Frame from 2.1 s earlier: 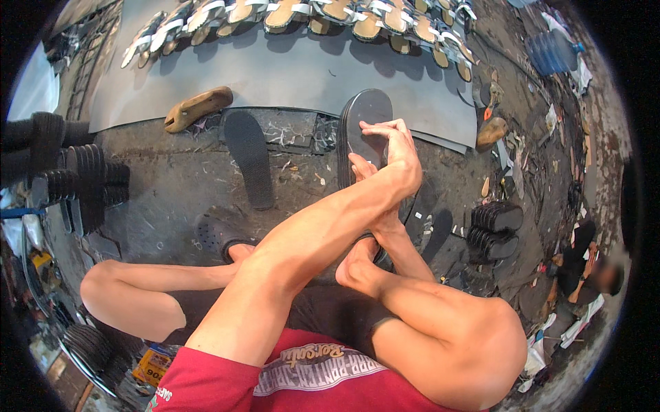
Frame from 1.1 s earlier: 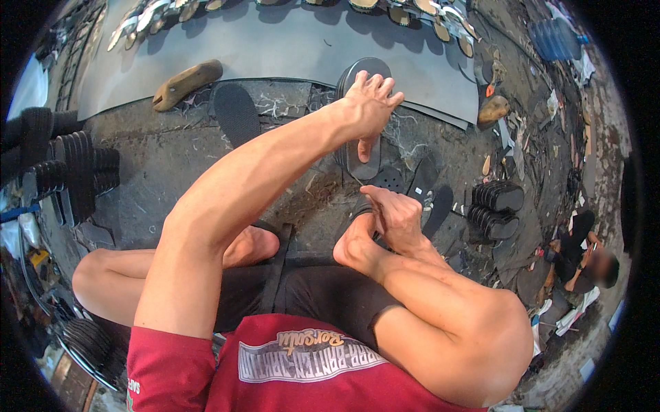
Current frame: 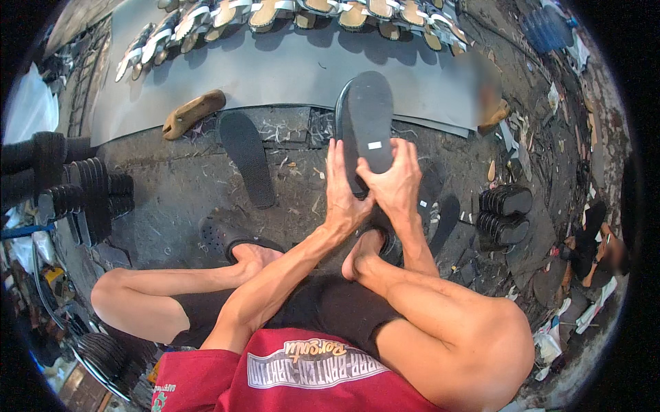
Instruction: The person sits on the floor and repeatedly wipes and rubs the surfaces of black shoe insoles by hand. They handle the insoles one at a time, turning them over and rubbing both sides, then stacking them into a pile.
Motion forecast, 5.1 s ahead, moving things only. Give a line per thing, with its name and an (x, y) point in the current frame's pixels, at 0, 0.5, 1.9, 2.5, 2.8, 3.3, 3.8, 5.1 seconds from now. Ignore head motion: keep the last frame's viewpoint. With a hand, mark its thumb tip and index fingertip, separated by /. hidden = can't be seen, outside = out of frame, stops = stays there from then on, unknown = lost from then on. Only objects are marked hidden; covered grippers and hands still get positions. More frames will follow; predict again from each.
dark insole template with white sticker: (369, 129) (360, 132) (359, 137) (356, 135) (359, 128) (353, 130) (358, 127) (359, 133)
black rubber sole: (344, 129) (282, 112) stops
thin white pen: hidden hidden hidden hidden (433, 109) (345, 88) (371, 73) hidden
left hand: (373, 185)/(336, 139) (338, 116)/(324, 88) (364, 109)/(356, 77) (354, 167)/(365, 121) (364, 163)/(367, 130) (370, 160)/(368, 127) (364, 159)/(365, 125) (361, 149)/(359, 120)
right hand: (363, 160)/(393, 140) (348, 171)/(379, 143) (356, 198)/(376, 172) (357, 198)/(374, 171) (437, 100)/(423, 111) (338, 93)/(341, 103) (369, 70)/(366, 73) (341, 158)/(340, 138)

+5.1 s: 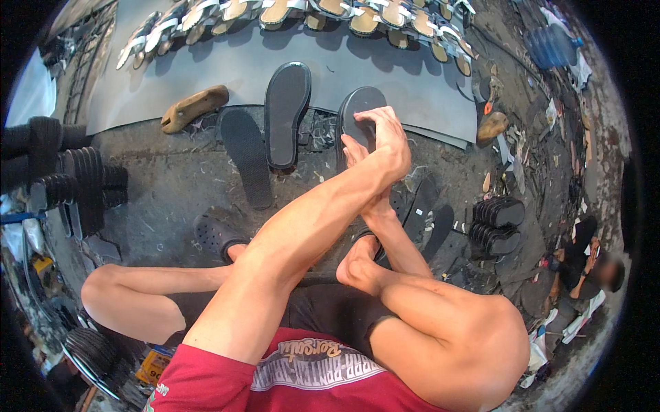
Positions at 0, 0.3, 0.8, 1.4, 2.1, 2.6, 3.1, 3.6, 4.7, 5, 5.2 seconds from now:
dark insole template with white sticker: (364, 136) (362, 131) (363, 137) (363, 141) (361, 141) (363, 133) (363, 121) (368, 135) (357, 135) stops
black rubber sole: hidden hidden hidden hidden hidden (343, 132) (345, 121) (281, 100) stops
thin white pen: hidden hidden (353, 184) (350, 187) (391, 153) hidden hidden hidden hidden hidden hidden
left hand: (365, 152)/(366, 123) (385, 135)/(379, 118) (362, 162)/(383, 118) (359, 169)/(386, 115) (353, 170)/(380, 116) (379, 196)/(339, 146) (366, 188)/(343, 138) (294, 140)/(279, 101) (361, 112)/(357, 83) stops
right hand: (344, 160)/(343, 140) (354, 147)/(354, 131) (359, 197)/(354, 184) (352, 202)/(352, 188) (406, 153)/(398, 157) (350, 166)/(379, 148) (342, 159)/(374, 141) (348, 171)/(385, 149) (340, 174)/(375, 149) (350, 198)/(375, 174) (350, 198)/(373, 174)

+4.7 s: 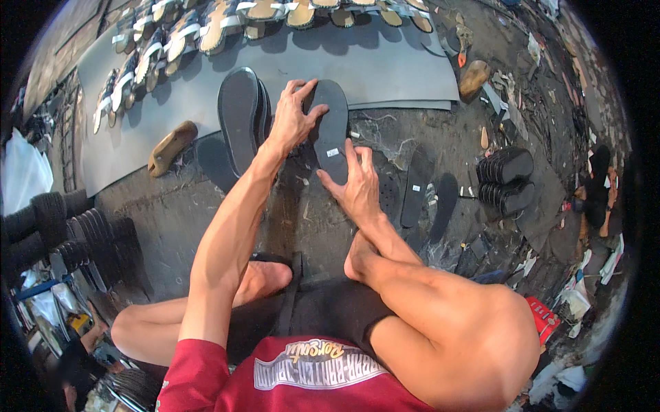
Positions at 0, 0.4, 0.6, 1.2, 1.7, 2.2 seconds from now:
thin white pen: hidden hidden hidden hidden (354, 86) (308, 87)
left hand: (326, 108)/(315, 80) (328, 108)/(315, 79) (327, 109)/(315, 79) (325, 112)/(334, 91) (350, 159)/(341, 133) (348, 154)/(341, 125)
right hand: (323, 175)/(350, 141) (339, 197)/(358, 165) (338, 197)/(357, 166) (339, 196)/(357, 166) (358, 75)/(351, 91) (303, 92)/(305, 92)

